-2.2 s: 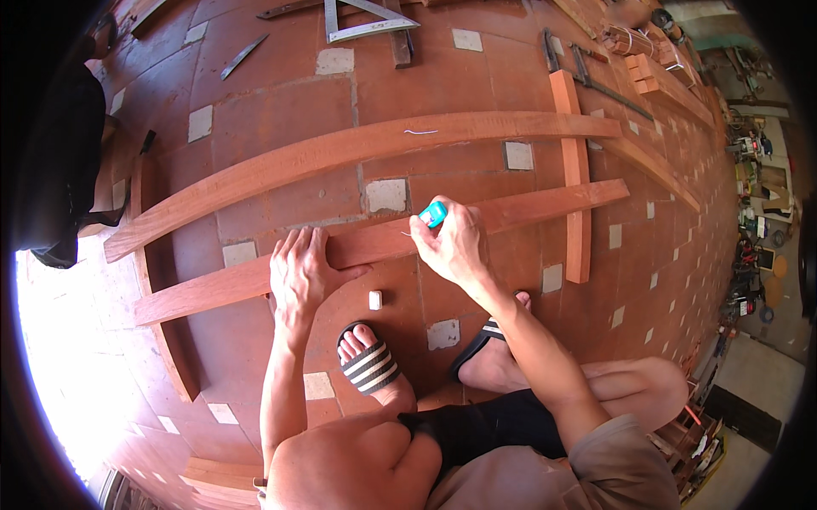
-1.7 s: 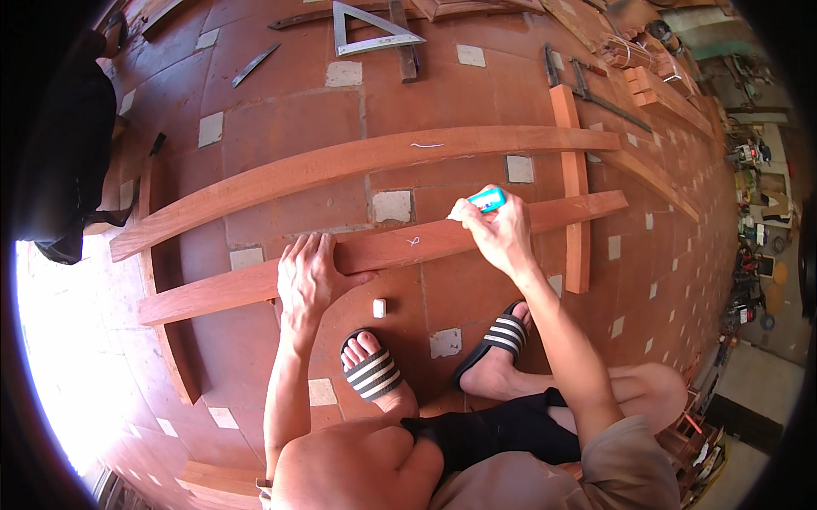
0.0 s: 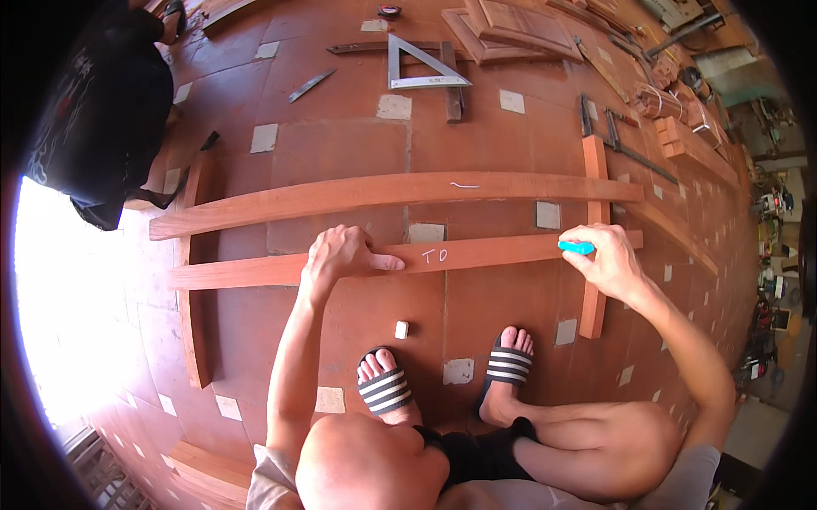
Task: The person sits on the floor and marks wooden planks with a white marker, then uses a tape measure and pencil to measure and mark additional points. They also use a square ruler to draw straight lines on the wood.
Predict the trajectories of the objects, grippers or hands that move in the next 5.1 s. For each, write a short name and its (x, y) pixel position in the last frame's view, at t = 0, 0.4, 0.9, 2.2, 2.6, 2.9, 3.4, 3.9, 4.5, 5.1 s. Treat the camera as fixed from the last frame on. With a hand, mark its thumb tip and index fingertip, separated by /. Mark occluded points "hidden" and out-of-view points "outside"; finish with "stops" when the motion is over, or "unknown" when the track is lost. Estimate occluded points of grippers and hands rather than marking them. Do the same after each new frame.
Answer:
teal white-ink marker pen: (576, 247) (568, 287) (548, 274) (516, 284) (504, 285) (504, 297) (484, 297) (484, 296) (493, 296) (496, 296)
small white pen cap: (402, 329) (402, 329) (402, 329) (469, 275) (474, 279) (474, 291) (471, 291) (474, 290) (481, 288) (481, 288)
left hand: (398, 265)/(363, 253) (395, 280)/(387, 264) (367, 308)/(359, 288) (461, 272)/(466, 265) (466, 280)/(471, 270) (470, 290)/(473, 283) (653, 456)/(628, 445) (639, 421)/(604, 441) (722, 333)/(729, 399) (457, 265)/(443, 238)
right hand: (571, 249)/(569, 237) (561, 292)/(557, 280) (538, 280)/(535, 266) (527, 273)/(502, 282) (530, 273)/(502, 286) (522, 286)/(498, 298) (487, 304)/(490, 294) (484, 307)/(490, 299) (496, 305)/(502, 295) (536, 247)/(521, 248)

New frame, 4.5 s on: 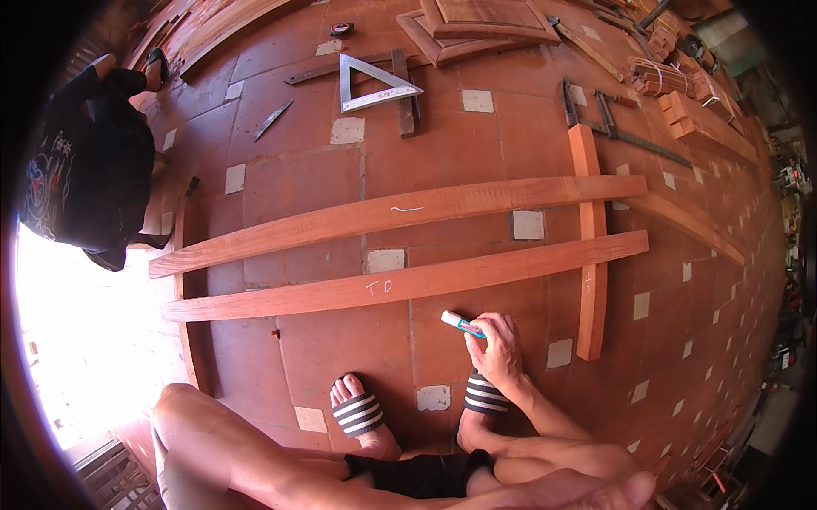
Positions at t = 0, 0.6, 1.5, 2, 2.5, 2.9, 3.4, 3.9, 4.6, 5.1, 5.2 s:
long wooden plank with white squiggle and handwriting: (393, 210) (393, 210) (444, 191) (437, 188) (447, 181) (431, 187) (439, 183) (434, 183) (429, 187) (438, 182) (436, 185)
left hand: (657, 482)/outside (403, 302)/(391, 273) (343, 223)/(344, 205) (351, 210)/(340, 206) (349, 206)/(329, 202) (351, 191)/(333, 195) (326, 159)/(322, 179) (331, 164)/(322, 186) (365, 181)/(338, 195) stops
right hand: (468, 335)/(474, 324) (516, 268)/(505, 267) (496, 245)/(489, 261) (505, 275)/(500, 291) (592, 164)/(586, 180) (595, 172)/(588, 179) (597, 177)/(594, 179) (600, 172)/(594, 181) (599, 176)/(593, 182) (599, 199)/(607, 187) (601, 199)/(611, 180)

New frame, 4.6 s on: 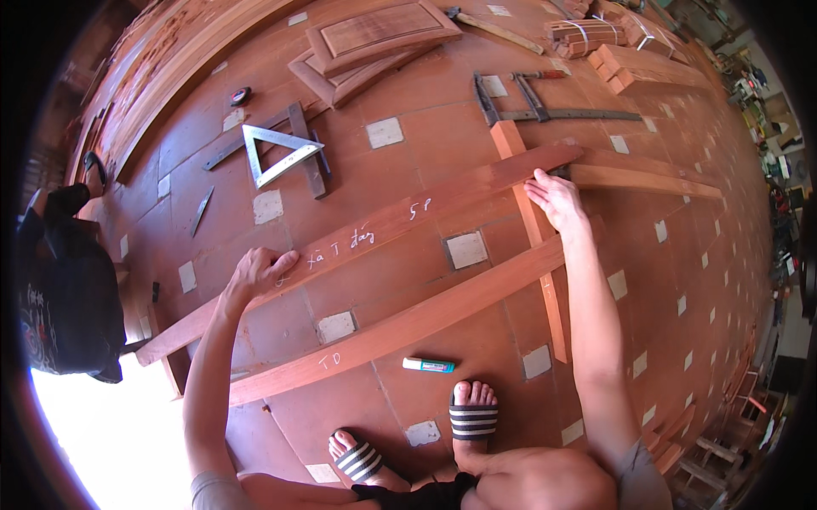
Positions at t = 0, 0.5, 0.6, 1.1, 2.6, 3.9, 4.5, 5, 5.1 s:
long wooden plank with white squiggle and handwriting: (363, 235) (373, 227) (372, 231) (373, 236) (329, 243) (328, 278) (328, 288) (337, 289) (341, 287)
left hand: (295, 253)/(279, 270) (295, 256)/(275, 270) (295, 258)/(275, 271) (292, 267)/(278, 272) (314, 249)/(292, 256) (267, 316)/(254, 308) (279, 333)/(256, 306) (284, 364)/(256, 322) (285, 369)/(263, 328)
right hand: (536, 168)/(533, 175) (543, 192)/(548, 177) (544, 192)/(550, 168) (534, 206)/(538, 179) (503, 215)/(509, 210) (499, 220)/(505, 203) (507, 222)/(515, 208) (501, 228)/(508, 218) (492, 235)/(497, 237)

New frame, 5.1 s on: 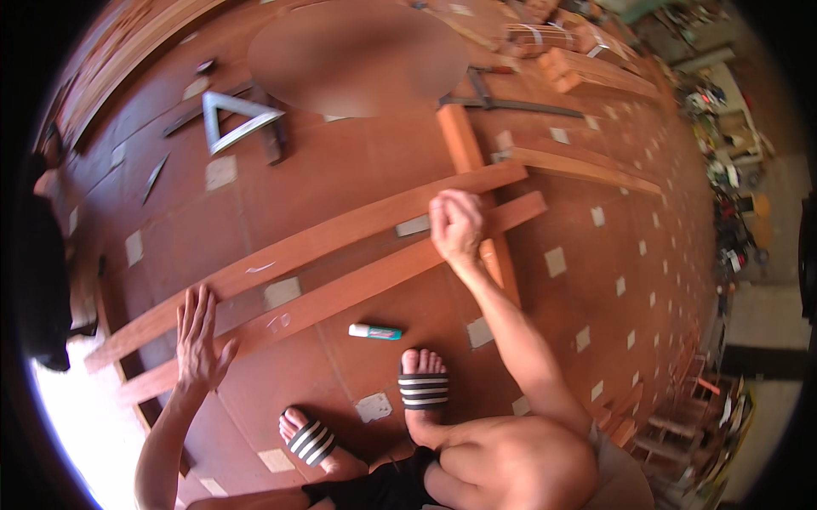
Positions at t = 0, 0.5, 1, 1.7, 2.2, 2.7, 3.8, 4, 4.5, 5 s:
long wooden plank with white squiggle and handwriting: (288, 254) (283, 255) (283, 237) (286, 246) (286, 246) (286, 246) (286, 246) (286, 246) (293, 232) (309, 247)
flat steel knife blade: (154, 177) (154, 177) (154, 177) (154, 177) (154, 177) (175, 173) (372, 311) (398, 276) (422, 276) (377, 318)
left hand: (232, 341)/(210, 297) (199, 322)/(181, 289) (197, 280)/(184, 271) (195, 258)/(188, 272) (161, 195)/(157, 188) (176, 194)/(177, 193) (226, 320)/(212, 295) (195, 326)/(176, 277) (191, 308)/(183, 277) (197, 307)/(183, 269)
right hand: (438, 201)/(442, 205) (431, 205)/(437, 211) (438, 202)/(445, 187) (446, 202)/(450, 191) (459, 197)/(463, 187) (458, 192)/(462, 182) (380, 322)/(377, 317) (404, 290)/(405, 290) (447, 286)/(449, 283) (399, 325)/(400, 322)

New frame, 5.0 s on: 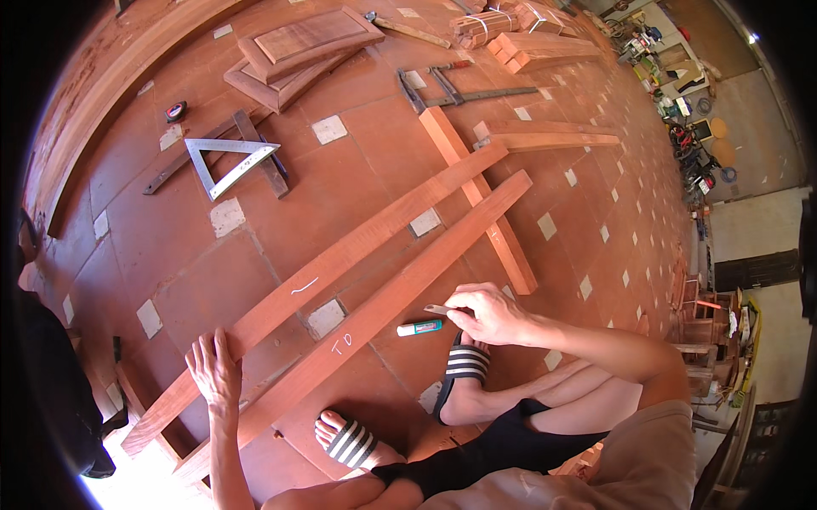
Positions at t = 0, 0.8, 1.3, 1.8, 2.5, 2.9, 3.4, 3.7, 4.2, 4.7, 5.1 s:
long wooden plank with white squiggle and handwriting: (325, 269) (315, 283) (313, 274) (313, 274) (313, 274) (329, 281) (320, 300) (310, 311) (309, 282) (311, 264) (312, 266)
flat steel knife blade: (439, 309) (394, 333) (394, 333) (390, 328) (373, 358) (401, 345) (398, 344) (398, 345) (383, 339) (367, 230) (387, 201)
left hand: (234, 358)/(212, 325) (257, 388)/(201, 370) (308, 374)/(256, 354) (221, 397)/(171, 387) (211, 395)/(176, 361) (219, 381)/(207, 367) (229, 377)/(213, 362) (236, 381)/(223, 370) (229, 360)/(215, 349) (223, 339)/(205, 349) (222, 338)/(206, 346)
right hand: (450, 311)/(449, 309) (413, 335)/(410, 332) (414, 323)/(417, 325) (412, 314)/(416, 316) (389, 356)/(388, 353) (408, 348)/(413, 348) (414, 345)/(406, 337) (420, 345)/(420, 339) (404, 335)/(404, 330) (380, 229)/(378, 220) (402, 206)/(391, 197)

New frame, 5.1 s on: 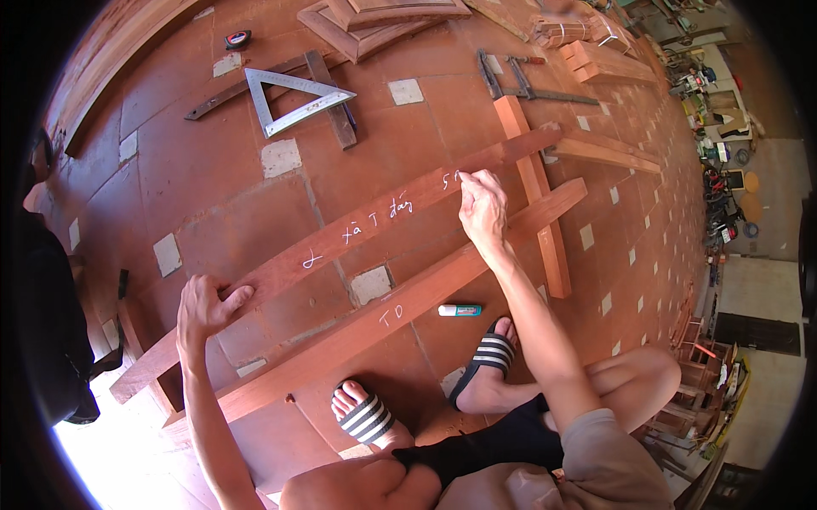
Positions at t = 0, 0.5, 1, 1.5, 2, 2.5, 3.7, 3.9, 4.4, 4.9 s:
flat steel knife blade: (462, 177) (451, 179) (445, 184) (425, 188) (397, 217) (423, 193) (354, 230) (353, 227) (354, 228) (365, 225)
right hand: (469, 186)/(461, 174) (463, 185)/(456, 177) (456, 190)/(453, 187) (423, 196)/(417, 193) (404, 218)/(404, 226) (411, 214)/(406, 209) (370, 225)/(362, 223) (363, 234)/(356, 229) (364, 235)/(358, 230) (375, 231)/(370, 229)

